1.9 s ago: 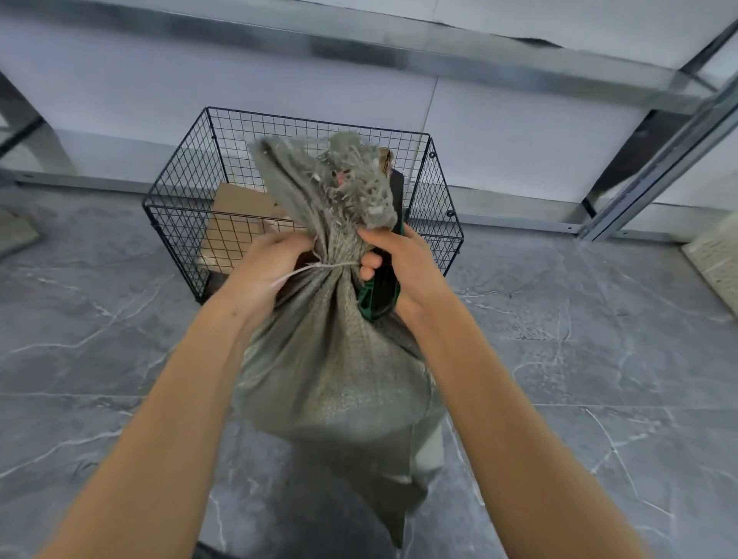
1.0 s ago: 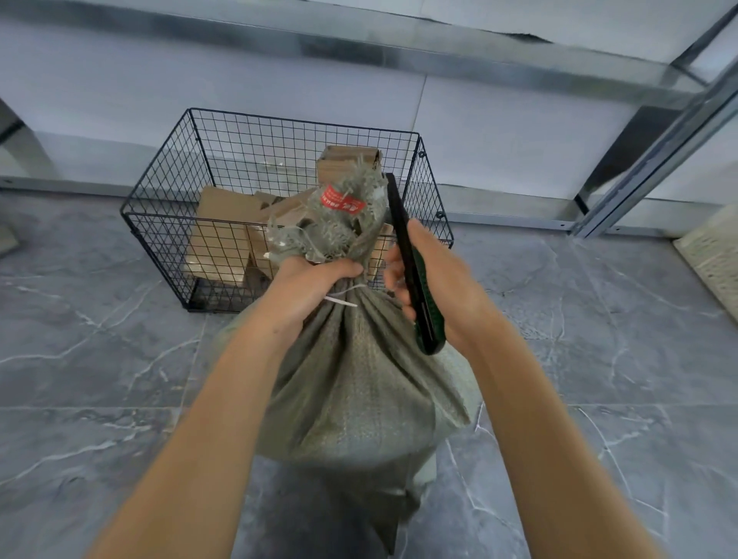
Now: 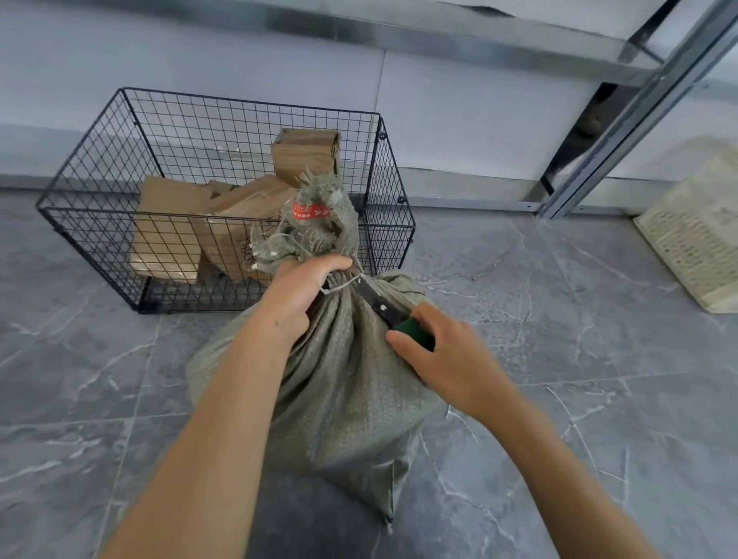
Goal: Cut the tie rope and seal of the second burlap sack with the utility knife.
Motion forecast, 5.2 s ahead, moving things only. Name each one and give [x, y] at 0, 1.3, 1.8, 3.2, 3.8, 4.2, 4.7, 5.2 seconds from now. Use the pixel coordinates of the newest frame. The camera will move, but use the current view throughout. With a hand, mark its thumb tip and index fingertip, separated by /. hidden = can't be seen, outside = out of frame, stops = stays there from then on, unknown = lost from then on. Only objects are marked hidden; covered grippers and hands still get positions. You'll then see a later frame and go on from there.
gray-green woven sack: [334, 375] [322, 387] [318, 383] [334, 370] [354, 346] [374, 358] [393, 356] [398, 361]
green utility knife: [409, 328] [386, 366] [376, 362] [380, 327] [482, 332] [499, 325] [520, 359] [519, 378]
white plastic tie: [339, 287] [316, 296] [321, 288] [376, 262] [371, 256] [425, 293] [470, 332] [463, 331]
left hand: [362, 249]/[334, 254] [336, 274]/[347, 282] [335, 270]/[348, 275] [335, 246]/[347, 281] [333, 246]/[336, 258] [390, 256]/[391, 289] [445, 284]/[430, 325] [442, 288]/[425, 323]
right hand: [387, 330]/[408, 340] [346, 338]/[357, 353] [332, 332]/[351, 338] [367, 278]/[365, 296] [445, 295]/[447, 303] [499, 288]/[485, 289] [517, 335]/[515, 339] [516, 354]/[513, 359]

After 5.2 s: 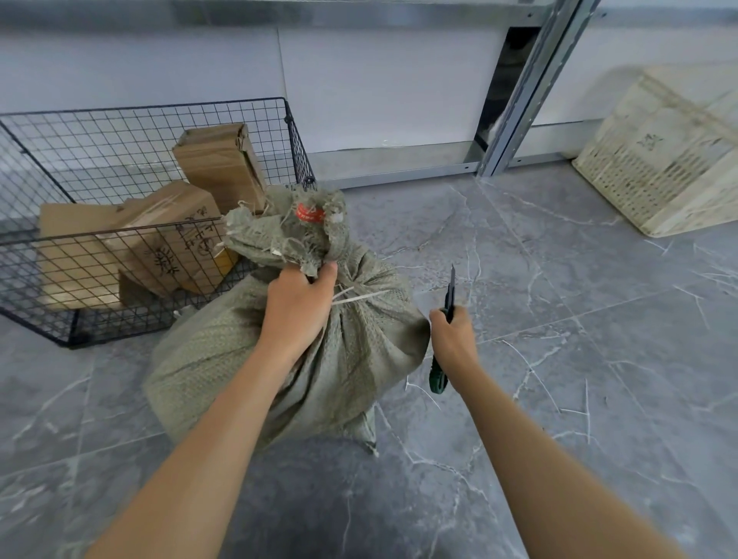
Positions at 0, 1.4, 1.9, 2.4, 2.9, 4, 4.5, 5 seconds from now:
gray-green woven sack: [294, 340] [296, 335] [337, 340] [351, 336] [342, 335] [289, 339] [283, 330] [272, 334]
green utility knife: [444, 334] [491, 242] [526, 320] [483, 378] [464, 388] [374, 220] [362, 213] [349, 229]
white plastic tie: [359, 297] [425, 218] [485, 284] [476, 355] [458, 363] hidden hidden hidden
left hand: [333, 258]/[314, 296] [300, 237]/[305, 253] [391, 274]/[359, 312] [393, 270]/[364, 300] [379, 271]/[348, 302] [319, 220]/[328, 199] [278, 180]/[289, 169] [218, 177]/[169, 154]
right hand: [437, 311]/[437, 317] [455, 211]/[460, 216] [508, 287]/[509, 289] [468, 357]/[463, 358] [451, 372]/[447, 374] [321, 232]/[349, 219] [306, 191]/[316, 186] [304, 210]/[314, 210]

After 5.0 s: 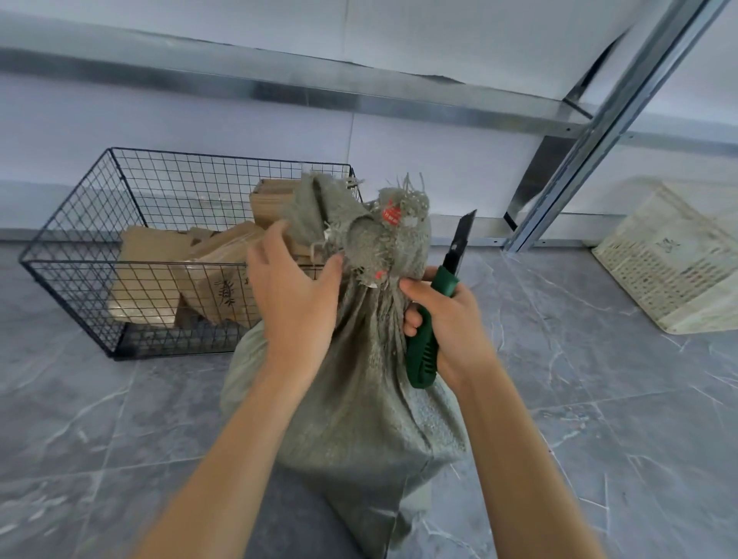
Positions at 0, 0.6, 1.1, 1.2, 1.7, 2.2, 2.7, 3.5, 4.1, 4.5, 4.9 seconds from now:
gray-green woven sack: [360, 386] [368, 382] [375, 389] [374, 390] [388, 403] [365, 392] [341, 397] [356, 372] [359, 385] [358, 402] [362, 413]
green utility knife: [436, 305] [428, 303] [438, 297] [439, 297] [447, 306] [422, 300] [392, 288] [378, 362] [401, 375] [396, 364] [388, 357]
left hand: [340, 249]/[301, 224] [386, 241]/[400, 258] [422, 275]/[424, 251] [418, 283]/[415, 256] [397, 283]/[377, 247] [397, 259]/[386, 265] [313, 258]/[322, 260] [325, 263]/[335, 261] [341, 253]/[351, 257] [348, 251]/[360, 258] [352, 262]/[374, 226]
right hand: [400, 283]/[409, 284] [401, 269]/[395, 298] [401, 254]/[390, 273] [403, 257]/[399, 271] [405, 274]/[412, 285] [384, 269]/[380, 279] [365, 257]/[363, 266] [341, 309]/[340, 333] [372, 311]/[353, 345] [376, 296]/[350, 332] [372, 294]/[362, 328]

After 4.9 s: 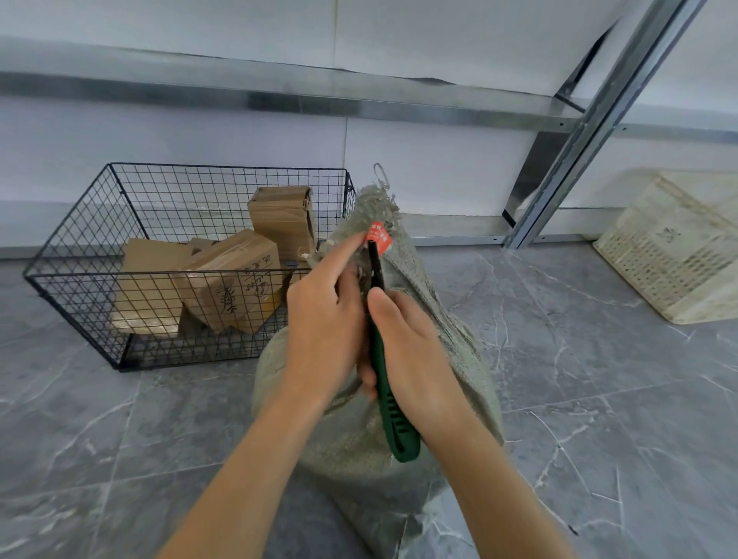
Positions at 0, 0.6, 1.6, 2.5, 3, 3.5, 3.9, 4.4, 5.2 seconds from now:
gray-green woven sack: [363, 409] [357, 416] [351, 399] [335, 386] [334, 397] [332, 399] [330, 392] [344, 375] [374, 396]
green utility knife: [386, 352] [376, 352] [384, 345] [395, 321] [375, 338] [358, 347] [359, 336] [397, 313] [417, 303]
left hand: [347, 260]/[368, 224] [330, 270]/[357, 233] [335, 236]/[365, 242] [350, 184]/[355, 224] [337, 200]/[361, 235] [315, 210]/[334, 259] [302, 205]/[328, 229] [301, 211]/[330, 214] [380, 268]/[397, 286]
right hand: [368, 290]/[359, 324] [355, 290]/[344, 308] [361, 279]/[352, 310] [379, 244]/[337, 275] [344, 272]/[330, 302] [333, 277]/[330, 313] [325, 282]/[327, 315] [356, 282]/[365, 307] [388, 258]/[392, 272]

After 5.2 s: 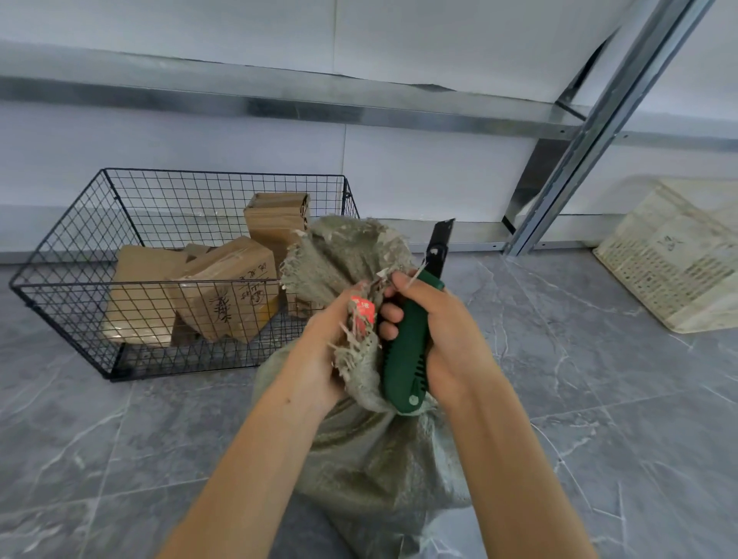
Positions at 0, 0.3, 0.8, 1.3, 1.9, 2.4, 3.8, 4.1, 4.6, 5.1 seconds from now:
gray-green woven sack: [369, 421] [374, 413] [373, 398] [361, 389] [357, 409] [350, 411] [368, 420] [368, 419] [369, 420] [381, 420]
green utility knife: [415, 323] [434, 319] [458, 321] [456, 323] [416, 330] [406, 332] [474, 326] [450, 342] [436, 314] [485, 278]
left hand: [376, 284]/[393, 304] [396, 312]/[401, 329] [328, 299]/[343, 294] [304, 277]/[312, 277] [365, 269]/[361, 281] [350, 262]/[347, 291] [280, 294]/[288, 285] [266, 306]/[291, 278] [326, 288]/[320, 271] [326, 276]/[319, 283]
right hand: [385, 275]/[389, 290] [404, 273]/[414, 278] [438, 277]/[441, 288] [420, 272]/[427, 286] [406, 258]/[374, 269] [375, 284]/[370, 300] [444, 321]/[452, 320] [395, 317]/[403, 317] [400, 304]/[418, 324] [455, 254]/[453, 281]

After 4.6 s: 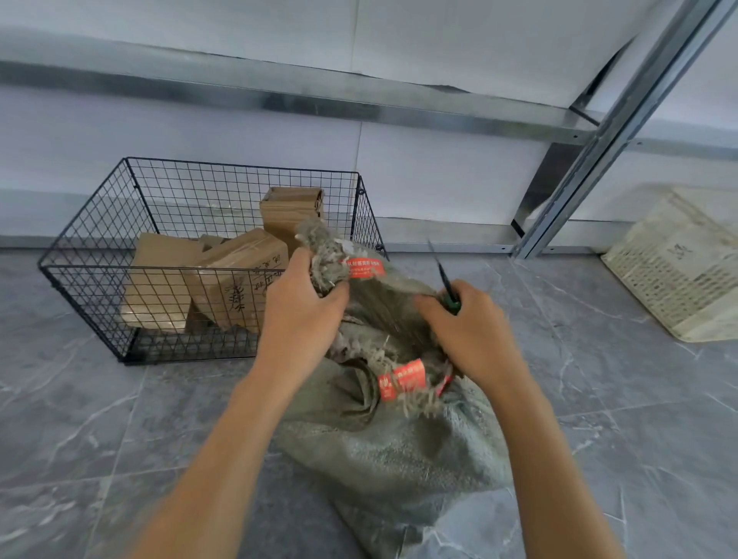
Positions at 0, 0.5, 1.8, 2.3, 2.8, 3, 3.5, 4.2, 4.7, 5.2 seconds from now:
gray-green woven sack: [386, 403] [400, 402] [389, 416] [391, 416] [395, 421] [394, 428] [404, 407] [404, 395] [383, 400] [354, 382]
green utility knife: [453, 305] [506, 270] [430, 333] [427, 333] [426, 332] [411, 328] [452, 286] [495, 297] [454, 302] [434, 358]
left hand: [349, 275]/[344, 259] [349, 263]/[342, 270] [368, 262]/[349, 248] [351, 246]/[350, 233] [382, 224]/[401, 261] [370, 231]/[387, 267] [356, 230]/[362, 281] [348, 266]/[364, 268] [366, 263]/[375, 259] [292, 233]/[311, 244]
right hand: [419, 294]/[436, 315] [477, 245]/[473, 272] [388, 306]/[375, 308] [386, 295]/[375, 304] [395, 293]/[386, 310] [385, 286]/[374, 300] [412, 268]/[420, 227] [465, 244]/[475, 257] [400, 256]/[390, 247] [368, 373]/[375, 283]

